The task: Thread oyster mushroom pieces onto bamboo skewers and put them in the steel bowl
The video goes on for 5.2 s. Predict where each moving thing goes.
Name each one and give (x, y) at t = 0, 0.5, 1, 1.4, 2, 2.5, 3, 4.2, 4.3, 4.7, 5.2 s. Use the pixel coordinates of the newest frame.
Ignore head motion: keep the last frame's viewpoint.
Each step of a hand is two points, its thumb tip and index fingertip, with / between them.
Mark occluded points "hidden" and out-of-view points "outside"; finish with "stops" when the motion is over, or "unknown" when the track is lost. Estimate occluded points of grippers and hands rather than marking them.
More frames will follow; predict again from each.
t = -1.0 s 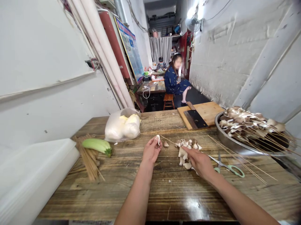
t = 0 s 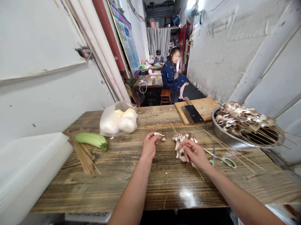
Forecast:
bamboo skewer: (186, 149) (180, 151) (180, 151) (181, 151) (181, 151) (179, 150) (180, 150) (183, 147) (183, 147) (181, 148) (178, 152)
oyster mushroom piece with white stem: (159, 134) (160, 134) (160, 133) (160, 131) (162, 132) (164, 132) (170, 135) (146, 146) (143, 147) (143, 147) hidden
left hand: (160, 135)/(156, 133) (157, 134)/(158, 133) (157, 135)/(156, 133) (156, 134)/(156, 134) (158, 135)/(157, 134) (159, 136)/(159, 134) (166, 139)/(165, 138) (162, 141)/(157, 134) (162, 140)/(156, 137) (159, 139)/(158, 138) (160, 136)/(158, 134)
right hand: (183, 145)/(181, 145) (180, 154)/(172, 148) (181, 153)/(173, 147) (181, 153)/(173, 147) (181, 153)/(173, 147) (181, 153)/(173, 147) (179, 151)/(174, 149) (181, 145)/(179, 149) (181, 146)/(179, 150) (180, 147)/(178, 152) (178, 151)/(178, 158)

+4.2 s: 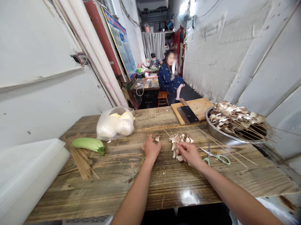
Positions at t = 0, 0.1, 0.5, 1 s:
bamboo skewer: (179, 147) (179, 147) (177, 148) (175, 152)
right hand: (177, 145)/(175, 148) (177, 145)/(175, 149) (176, 147)/(175, 152) (174, 151)/(174, 158)

